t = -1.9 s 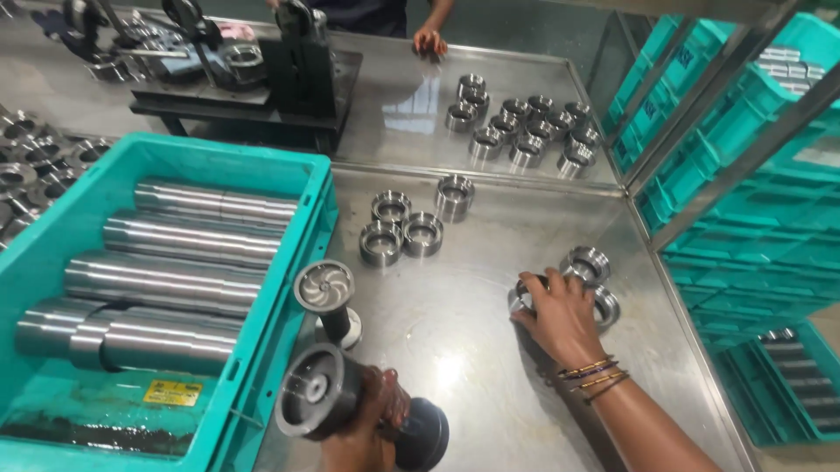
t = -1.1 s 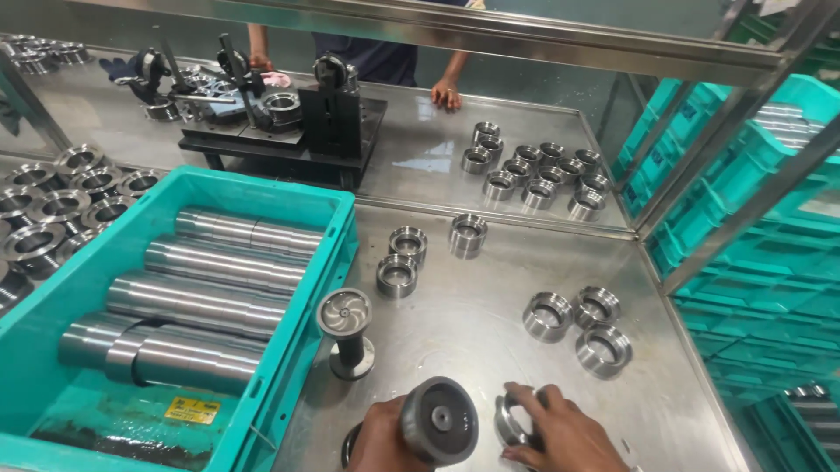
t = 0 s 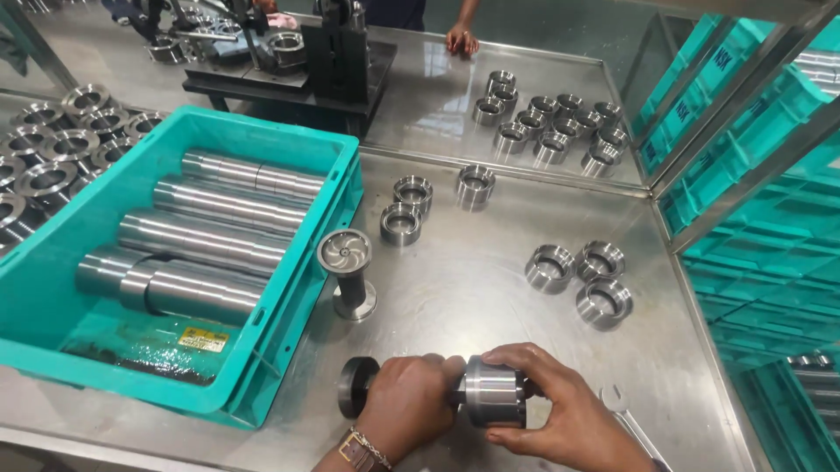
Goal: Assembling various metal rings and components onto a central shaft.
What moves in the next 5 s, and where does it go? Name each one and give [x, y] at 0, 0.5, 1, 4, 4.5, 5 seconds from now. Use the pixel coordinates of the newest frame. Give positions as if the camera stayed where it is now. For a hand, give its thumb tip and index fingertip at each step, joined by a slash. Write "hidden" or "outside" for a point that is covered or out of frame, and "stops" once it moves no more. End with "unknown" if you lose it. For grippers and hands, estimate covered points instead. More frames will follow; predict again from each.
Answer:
long double-ended plug gauge: [417, 389] [416, 381] [411, 366] hidden [389, 364] [413, 385]
machined steel ring: [496, 392] [575, 390] [499, 401] hidden hidden hidden
machined steel ring: [475, 185] [475, 185] [475, 185] [526, 324] [534, 353] [495, 386]
left hand: [445, 399]/[452, 381] [451, 390]/[451, 368] [393, 317]/[393, 333] unknown
right hand: [488, 438]/[480, 362] [545, 436]/[557, 354] [483, 440]/[497, 368] [537, 326]/[530, 314] [512, 387]/[515, 334] [490, 429]/[484, 358]

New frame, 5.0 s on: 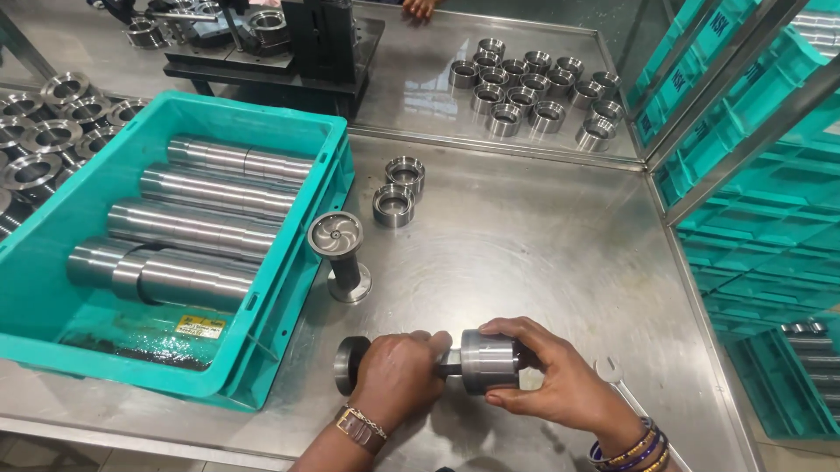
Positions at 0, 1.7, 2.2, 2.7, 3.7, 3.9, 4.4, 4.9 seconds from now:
long double-ended plug gauge: [413, 364] [360, 334] hidden hidden [382, 335] [387, 338] [398, 357] [410, 363]
machined steel ring: [490, 362] [546, 310] [568, 254] stops
machined steel ring: [392, 206] [392, 206] [392, 206] [470, 285] [476, 337] [477, 341] [511, 342] [477, 354]
left hand: [433, 371]/[436, 356] [381, 320]/[369, 329] unknown
right hand: [488, 403]/[480, 336] [530, 331]/[544, 275] [413, 287]/[417, 229] [487, 315]/[488, 286] [462, 363]/[476, 309] [462, 366]/[475, 310] [500, 378]/[494, 307] [473, 402]/[467, 330]

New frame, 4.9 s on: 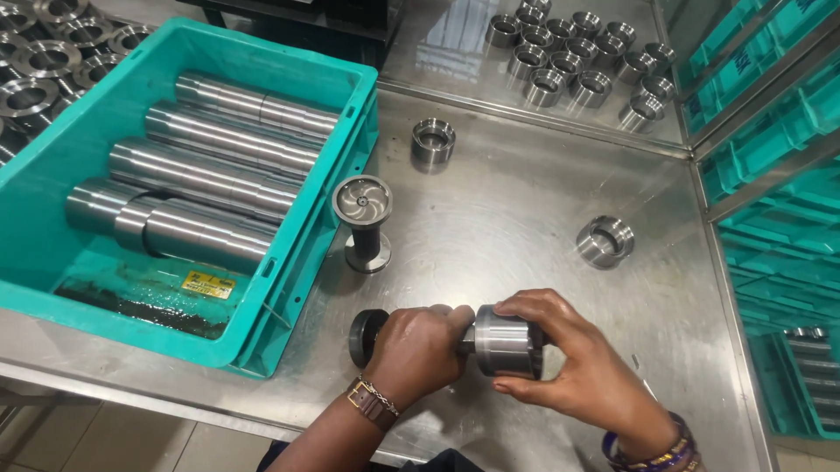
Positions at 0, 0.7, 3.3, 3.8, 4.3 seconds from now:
long double-ended plug gauge: [428, 340] [400, 307] hidden [432, 307] [436, 317]
machined steel ring: [508, 342] [535, 345] hidden [576, 183] [576, 183]
machined steel ring: [432, 142] [432, 142] [543, 244] [529, 308] [530, 322]
left hand: [459, 350]/[459, 330] [427, 274]/[422, 279] unknown
right hand: [496, 390]/[496, 315] [522, 379]/[532, 306] [537, 312]/[559, 272] [524, 319]/[529, 281] [523, 363]/[520, 294]

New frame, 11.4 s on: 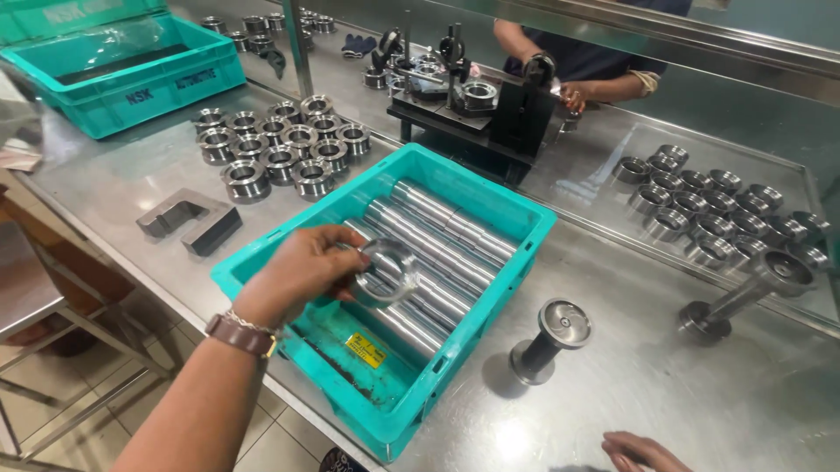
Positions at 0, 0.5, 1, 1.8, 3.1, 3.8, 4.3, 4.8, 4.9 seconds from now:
machined steel ring: [387, 270] [549, 371] [571, 317] [554, 319] [566, 348] [594, 316] [621, 308] [597, 274] [597, 274]
machined steel ring: hidden hidden hidden hidden [350, 300] [351, 294] [370, 240] [564, 292] [577, 308]
left hand: [362, 259]/[364, 249] [523, 405]/[566, 390] [388, 275]/[385, 255] [371, 280]/[369, 263] [359, 294]/[353, 266] [359, 293]/[353, 263] [353, 233]/[337, 212] [529, 326]/[565, 308] [545, 344]/[598, 323]

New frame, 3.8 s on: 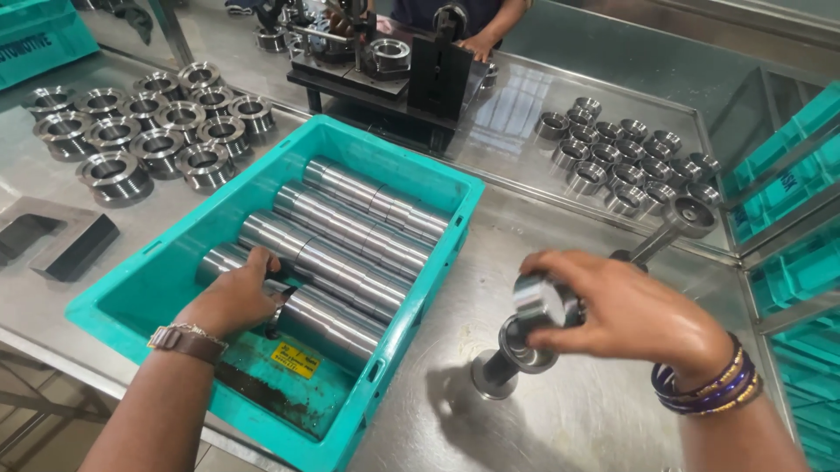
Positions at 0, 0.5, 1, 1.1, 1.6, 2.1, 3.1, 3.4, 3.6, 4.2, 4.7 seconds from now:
machined steel ring: [545, 302] [559, 273] [543, 254] stops
machined steel ring: [276, 302] [288, 240] [517, 287] [531, 304] [524, 341] [517, 339] [597, 273] [569, 289] [551, 286] [543, 290] hidden
machined steel ring: hidden hidden hidden hidden hidden hidden [276, 282] [305, 292] [306, 252] [403, 244] [544, 346]
left hand: [284, 300]/[273, 266] [264, 236]/[240, 210] [485, 337]/[524, 316] [504, 356]/[560, 328] [329, 284]/[320, 261] [326, 291]/[315, 267] [319, 301]/[306, 265] [311, 292]/[296, 245] [306, 248]/[286, 219] [400, 263]/[382, 206] [401, 293]/[409, 223]
right hand: [534, 342]/[525, 269] [542, 277]/[577, 265] [521, 345]/[486, 230] [525, 369]/[480, 259] [513, 383]/[501, 304] [504, 377]/[505, 294] [565, 294]/[589, 251] [537, 292]/[568, 267] [527, 283]/[569, 269] [542, 281]/[564, 250] [528, 394]/[521, 299]

